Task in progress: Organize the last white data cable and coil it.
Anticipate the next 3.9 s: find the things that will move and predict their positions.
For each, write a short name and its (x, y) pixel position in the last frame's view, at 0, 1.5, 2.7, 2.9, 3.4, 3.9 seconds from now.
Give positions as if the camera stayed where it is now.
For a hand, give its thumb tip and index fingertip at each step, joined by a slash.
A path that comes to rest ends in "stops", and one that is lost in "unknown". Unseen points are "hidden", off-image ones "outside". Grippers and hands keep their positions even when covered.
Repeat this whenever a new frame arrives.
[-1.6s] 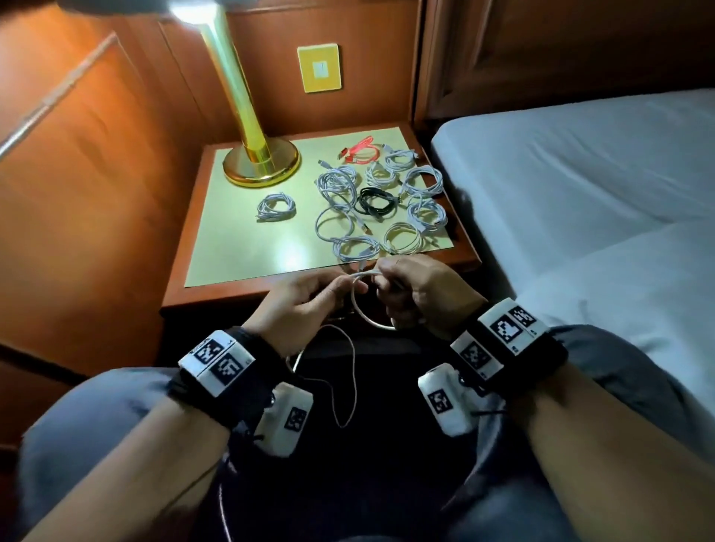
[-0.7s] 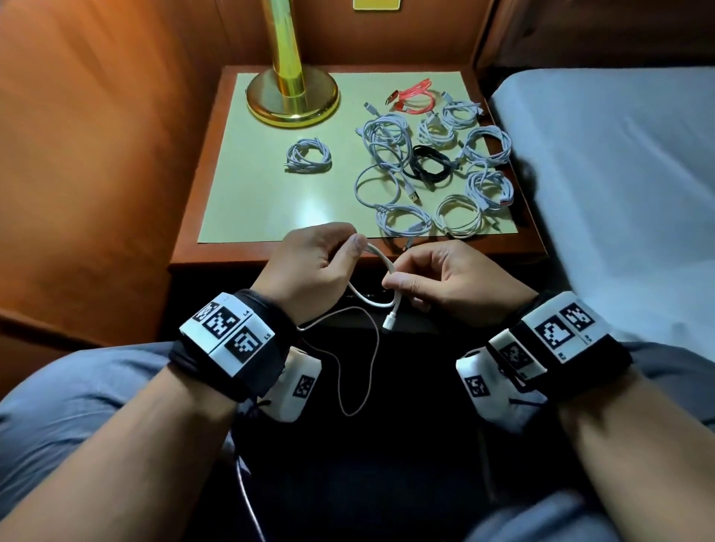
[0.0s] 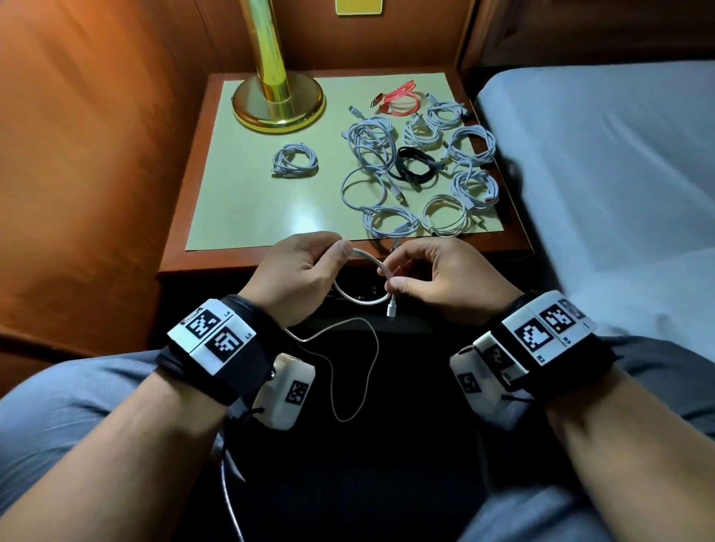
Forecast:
white USB data cable: (364, 279) (367, 271) (385, 263) (380, 273) (383, 260) (378, 278)
left hand: (351, 244)/(337, 276) (349, 239)/(327, 272) (370, 269)/(369, 260) (361, 261)/(340, 251) (360, 240)/(362, 269) (373, 242)/(377, 266)
right hand: (387, 288)/(384, 278) (385, 270)/(387, 273) (397, 258)/(391, 268) (391, 260)/(391, 289) (408, 232)/(414, 259) (389, 241)/(398, 279)

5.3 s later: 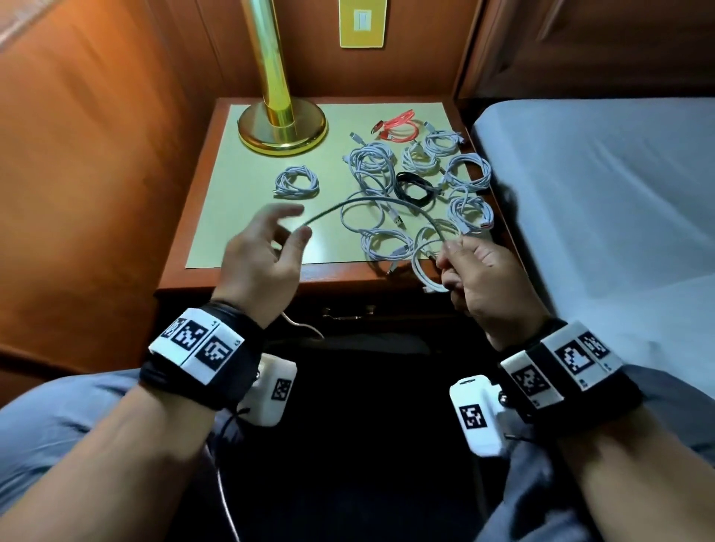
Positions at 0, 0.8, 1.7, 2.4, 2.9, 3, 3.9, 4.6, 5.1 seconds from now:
white USB data cable: (428, 255) (389, 283) (395, 288) (396, 291) (382, 306) (376, 307) (380, 291) (385, 326) (392, 300)
left hand: (305, 224)/(306, 215) (392, 299)/(357, 289) (364, 262)/(362, 286) (388, 295)/(383, 288) (382, 284)/(361, 307) (381, 277)/(354, 304) (396, 319)/(367, 337) (369, 260)/(341, 286) (342, 250)/(324, 275)
right hand: (446, 239)/(443, 265) (395, 282)/(402, 304) (421, 248)/(432, 281) (394, 277)/(399, 311) (399, 260)/(417, 300) (396, 266)/(415, 299) (385, 284)/(388, 313) (393, 272)/(417, 310) (410, 253)/(427, 289)

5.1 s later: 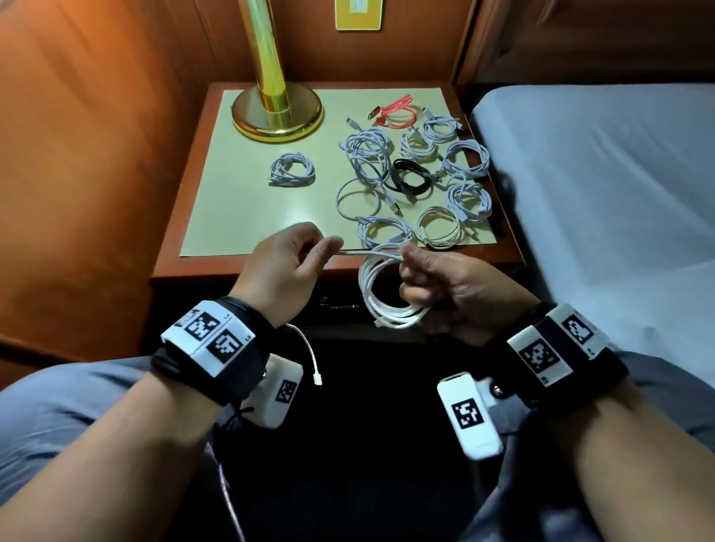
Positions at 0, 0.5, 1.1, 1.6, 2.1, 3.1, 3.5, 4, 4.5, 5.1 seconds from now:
white USB data cable: (389, 287) (446, 223) (404, 290) (431, 234) (386, 272) (373, 281) (370, 278) (372, 286) (373, 289) (371, 278)
left hand: (338, 237)/(320, 262) (361, 309)/(369, 306) (351, 247)/(343, 272) (374, 294)/(374, 304) (389, 305)/(376, 308) (364, 253)/(371, 286) (344, 235)/(350, 274) (355, 249)/(365, 281) (357, 252)/(369, 283) (356, 239)/(360, 267)
right hand: (407, 239)/(424, 276) (485, 201)/(478, 232) (408, 247)/(427, 280) (468, 199)/(465, 237) (380, 279)/(377, 280) (379, 273)/(372, 278) (378, 269)/(371, 242) (386, 280)/(384, 247) (382, 265)/(384, 254) (371, 260)/(377, 261)

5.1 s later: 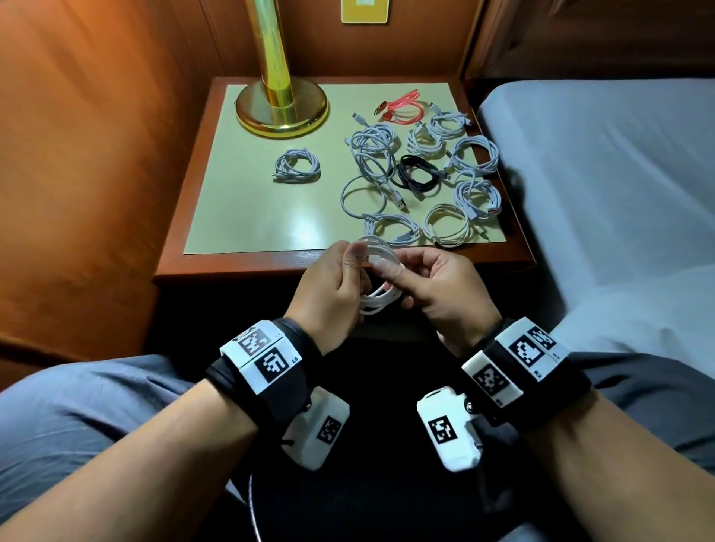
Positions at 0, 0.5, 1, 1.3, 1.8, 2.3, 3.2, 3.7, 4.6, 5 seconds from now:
white USB data cable: (379, 277) (380, 274) (382, 273) (388, 277) (394, 276) (393, 289) (399, 292) (380, 276) (359, 262) (360, 275)
left hand: (365, 237)/(367, 265) (365, 250)/(359, 241) (356, 262)/(372, 231) (359, 262)/(382, 237) (380, 270)/(386, 237) (376, 252)/(363, 258) (348, 254)/(376, 244) (372, 257)/(367, 268) (349, 221)/(357, 255) (364, 220)/(339, 273)
right hand: (379, 258)/(384, 260) (390, 258)/(388, 252) (390, 259)/(383, 252) (397, 261)/(383, 270) (398, 243)/(380, 259) (392, 243)/(407, 284) (396, 251)/(406, 296) (397, 247)/(393, 278) (401, 261)/(389, 258) (400, 260)/(402, 289)

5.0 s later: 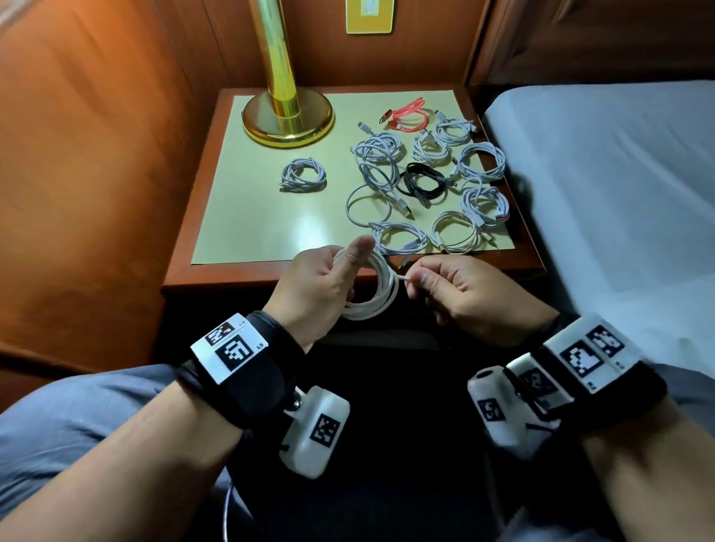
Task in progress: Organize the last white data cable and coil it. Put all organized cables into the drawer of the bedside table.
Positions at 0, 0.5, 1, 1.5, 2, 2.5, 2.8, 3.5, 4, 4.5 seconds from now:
white USB data cable: (366, 285) (367, 281) (394, 276) (409, 270) (389, 275) (378, 268) (357, 253) (407, 279) (416, 293) (415, 311)
left hand: (371, 230)/(346, 283) (369, 235)/(366, 285) (373, 289)/(381, 283) (388, 286)/(403, 276) (376, 270)/(380, 274) (367, 257)/(368, 270) (340, 257)/(331, 264) (285, 313)/(253, 295) (368, 347)/(350, 324) (364, 377)/(353, 356)
right hand: (408, 269)/(410, 298) (397, 279)/(391, 308) (408, 268)/(403, 283) (431, 236)/(424, 267) (401, 262)/(396, 271) (397, 262)/(394, 262) (378, 244)/(377, 252) (431, 286)/(431, 301) (441, 294)/(450, 310) (436, 309)/(442, 324)

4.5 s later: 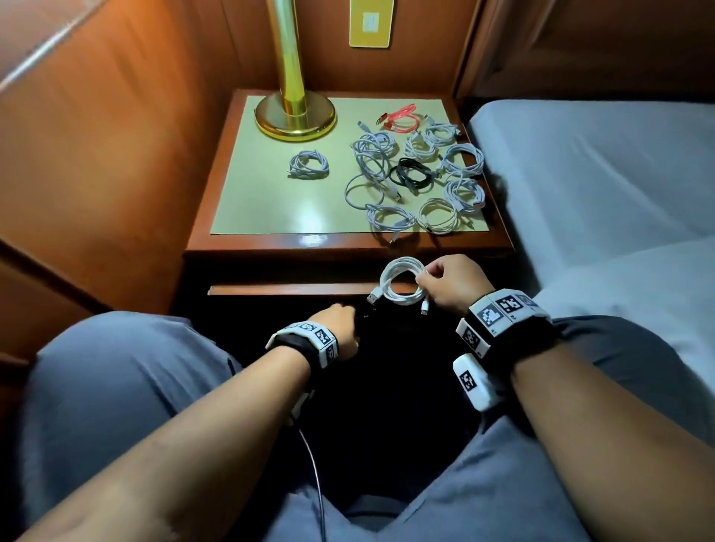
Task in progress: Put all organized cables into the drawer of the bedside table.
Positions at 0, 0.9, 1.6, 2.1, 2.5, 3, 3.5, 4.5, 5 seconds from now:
white USB data cable: (403, 280) (374, 250) (332, 217) (332, 217) (332, 217) (332, 217) (332, 217) (332, 217) (334, 208)
wooden bedside table drawer: (346, 288) (358, 302) stops
coiled grey-white cable: (391, 219) (391, 219) (391, 219) (391, 219) (391, 219) (391, 219) (391, 219) (424, 295) (426, 304)
left hand: (358, 338)/(349, 322) (329, 270)/(335, 277) (327, 246)/(315, 254) (330, 243)/(319, 245) (325, 211)/(315, 212) (349, 242)/(340, 234) (345, 240)/(334, 233) (350, 283)/(338, 278) (347, 230)/(340, 220)
right hand: (420, 274)/(425, 288) (388, 250)/(388, 261) (359, 217)/(370, 214) (379, 231)/(390, 209) (367, 187)/(377, 178) (354, 198)/(362, 173) (367, 184)/(382, 170) (426, 316)/(432, 303) (422, 223)/(427, 213)

